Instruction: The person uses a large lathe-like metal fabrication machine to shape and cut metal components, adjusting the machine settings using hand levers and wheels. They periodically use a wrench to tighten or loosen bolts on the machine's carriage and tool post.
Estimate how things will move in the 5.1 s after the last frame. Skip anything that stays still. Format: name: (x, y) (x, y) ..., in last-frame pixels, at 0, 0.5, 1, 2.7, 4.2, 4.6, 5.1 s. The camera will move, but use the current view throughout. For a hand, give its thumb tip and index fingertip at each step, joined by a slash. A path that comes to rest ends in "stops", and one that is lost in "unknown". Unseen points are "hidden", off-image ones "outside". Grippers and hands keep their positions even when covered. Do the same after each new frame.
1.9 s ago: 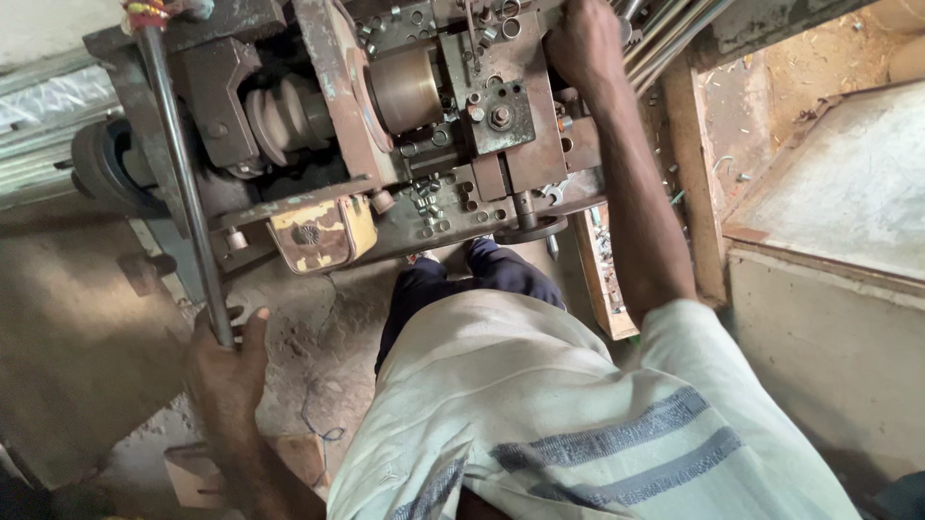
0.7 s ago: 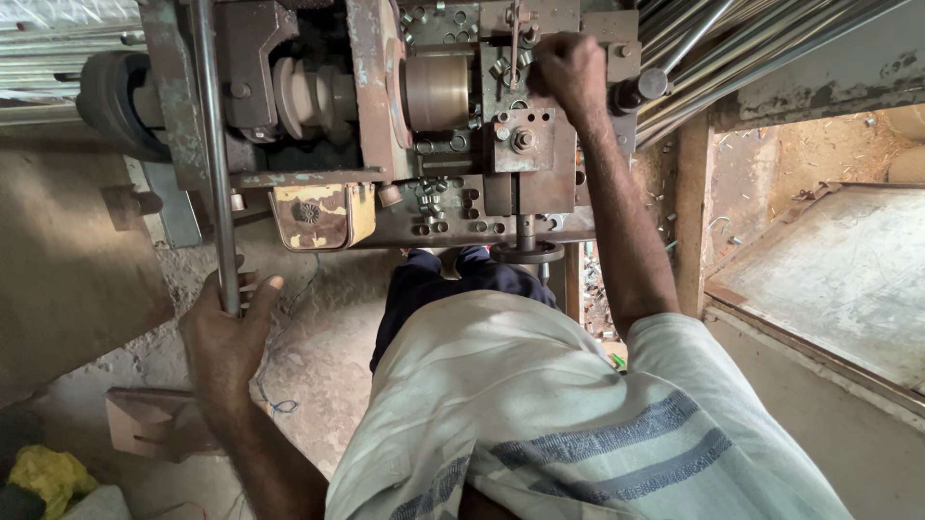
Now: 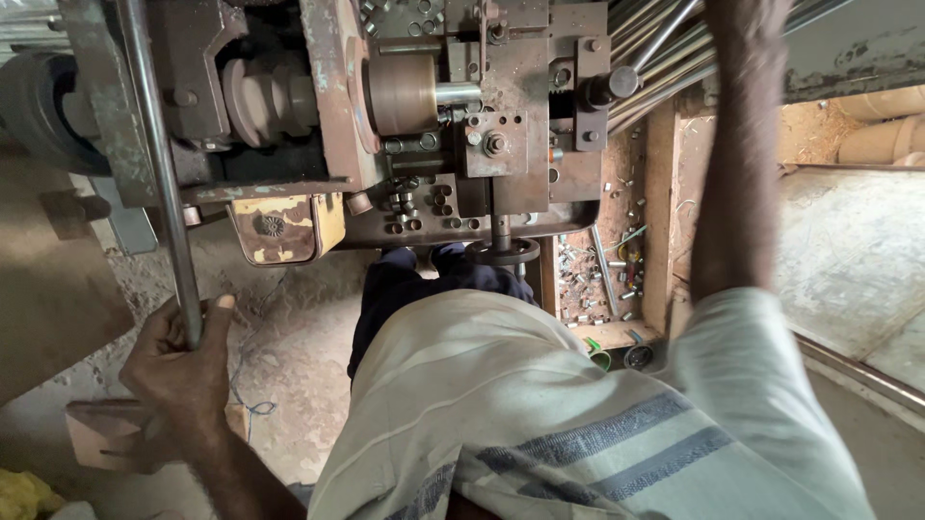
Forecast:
long steel lever with ball end: (159, 162) (173, 169) (199, 168) (203, 194) (114, 177) (107, 181) (111, 187)
steel lever with round hub: (675, 19) (699, 25) (721, 167) (646, 228) stops
metal handwheel with crank: (503, 251) (503, 251) (503, 251) (516, 265) (507, 268) stops
left hand: (226, 300)/(201, 301) (227, 301)/(195, 295) (248, 300)/(211, 282) (96, 357)/(132, 330) outside outside outside

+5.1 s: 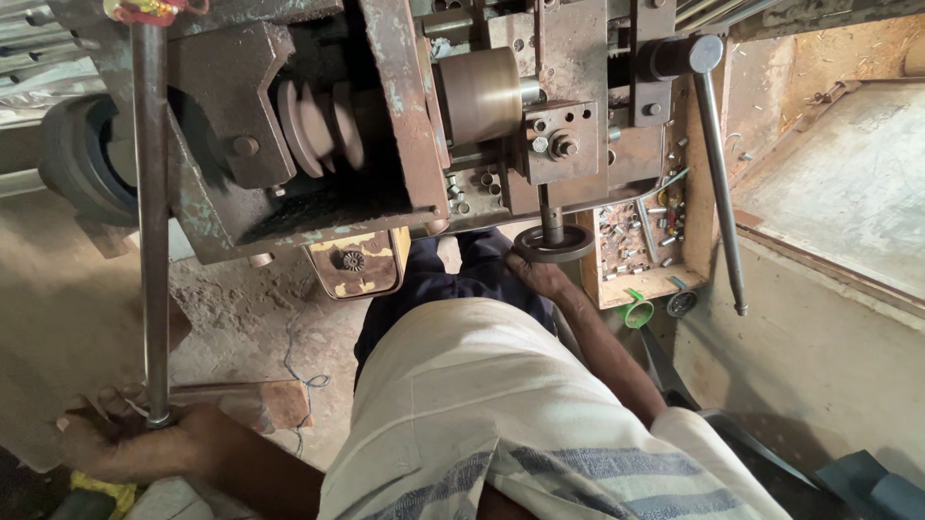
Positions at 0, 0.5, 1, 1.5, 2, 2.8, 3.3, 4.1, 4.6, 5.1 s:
long steel lever with ball end: (153, 224) (160, 227) (158, 224) (147, 228) (131, 227) stops
left hand: (79, 429)/(77, 409) (113, 411)/(60, 420) (106, 419)/(67, 420) (82, 439)/(66, 417) (78, 445)/(52, 426) (79, 442)/(51, 424) (87, 433)/(55, 419) (83, 436)/(50, 425) (85, 431)/(48, 421) (77, 442)/(58, 419)
right hand: (510, 257)/(511, 261) (524, 271)/(519, 274) (555, 270)/(548, 274) (576, 267)/(571, 276) (584, 254)/(578, 258) (559, 240)/(551, 238) (530, 253)/(522, 250) (532, 268)/(520, 267) (570, 257)/(542, 265) (586, 251)/(557, 263)

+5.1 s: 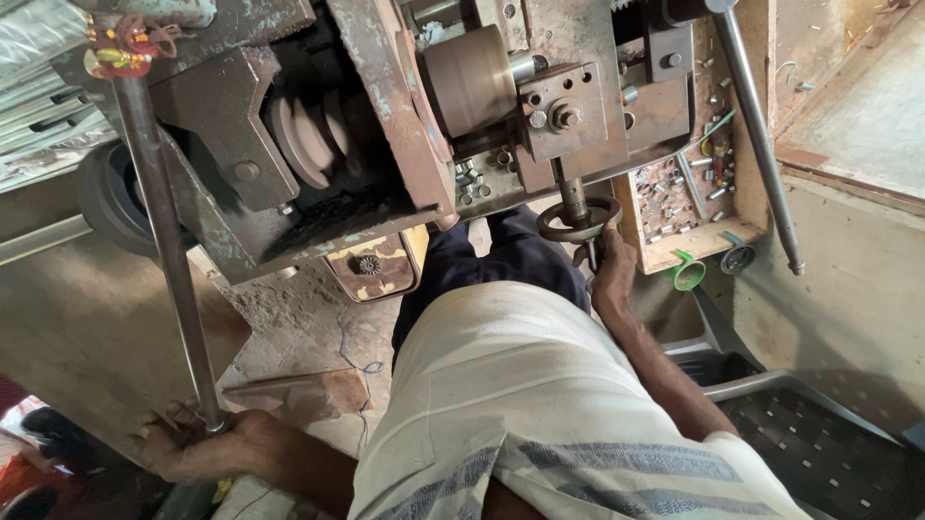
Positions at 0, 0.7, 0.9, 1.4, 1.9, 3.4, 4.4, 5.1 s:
right hand: (615, 223)/(585, 238) (625, 214)/(601, 227) (630, 213)/(607, 231) (638, 204)/(613, 228) (651, 197)/(614, 222) (652, 192)/(599, 203) (638, 189)/(594, 202) (635, 204)/(601, 217)

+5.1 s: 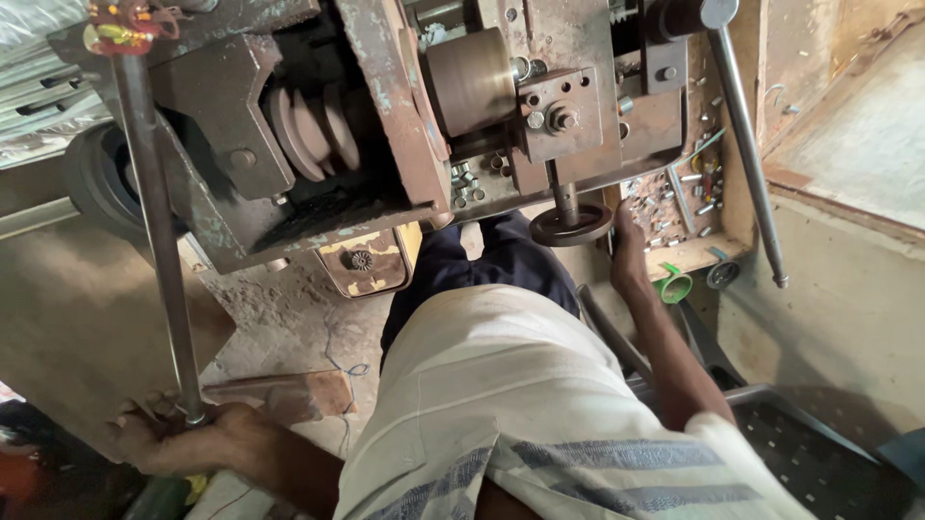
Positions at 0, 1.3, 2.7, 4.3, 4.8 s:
long steel lever with ball end: (160, 234) (171, 226) (237, 266) (208, 228) (238, 355)
steel lever with round hub: (747, 152) (747, 152) (724, 159) outside outside
left hand: (123, 434)/(112, 410) (131, 412)/(132, 385) (321, 338)/(264, 314) (337, 261)/(269, 243) (191, 313)/(49, 347)
right hand: (624, 208)/(591, 220) (584, 223)/(571, 223) (696, 178)/(743, 163) outside (631, 252)/(659, 226)

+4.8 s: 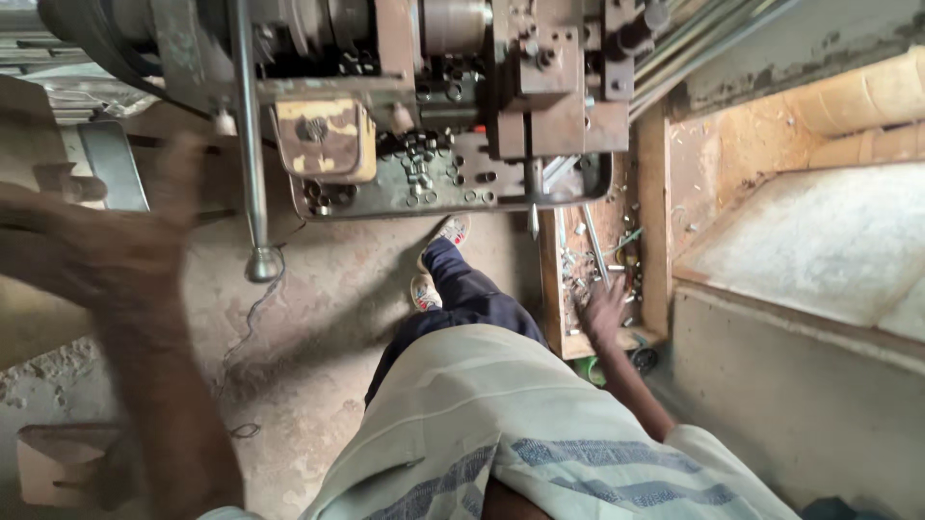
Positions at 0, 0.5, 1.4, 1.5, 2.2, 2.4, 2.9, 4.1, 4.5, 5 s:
silver open-ended wrench: hidden (580, 171) (580, 171) (580, 171) (580, 171) (580, 171) (580, 171) (521, 202) (575, 185) (426, 113)
left hand: (166, 157)/outside (95, 234)/(17, 250) (479, 271)/(473, 267) (638, 250)/(639, 239) outside outside (372, 355)/(370, 373) (344, 342)/(338, 341) (407, 222)/(403, 224) (447, 116)/(445, 108)
right hand: (569, 290)/(593, 271) (531, 340)/(531, 331) (511, 331)/(511, 328) (512, 328)/(513, 326) (521, 336)/(520, 337) (529, 326)/(528, 329) (510, 199)/(512, 204) (534, 203)/(542, 204) (574, 224)/(570, 216) (429, 184)/(426, 169)

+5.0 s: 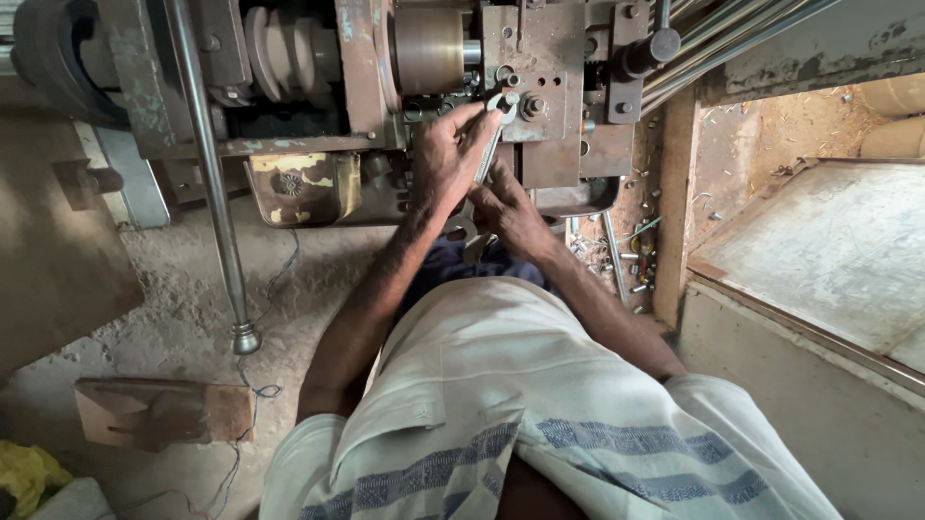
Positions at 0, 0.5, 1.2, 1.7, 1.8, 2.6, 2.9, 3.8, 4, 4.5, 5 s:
silver open-ended wrench: (490, 146) (497, 143) (498, 139) (548, 148) (554, 141) (542, 111) (558, 119) stops
left hand: (496, 118)/(493, 105) (507, 100)/(502, 93) (500, 147)/(501, 153) (530, 121)/(538, 173) (537, 123)/(543, 173) (498, 98)/(481, 88) (483, 95)/(464, 86) (494, 122)/(479, 144) (475, 155)/(465, 154) (502, 145)/(481, 84) (507, 150)/(490, 73)
right hand: (471, 186)/(467, 167) (469, 179)/(468, 169) (515, 150)/(481, 196) (555, 144)/(561, 169) (559, 149)/(562, 166) (547, 156)/(557, 136) (630, 171)/(627, 169) (549, 174)/(562, 172) (557, 163)/(566, 165) (560, 179)/(573, 177) (573, 198)/(576, 206)

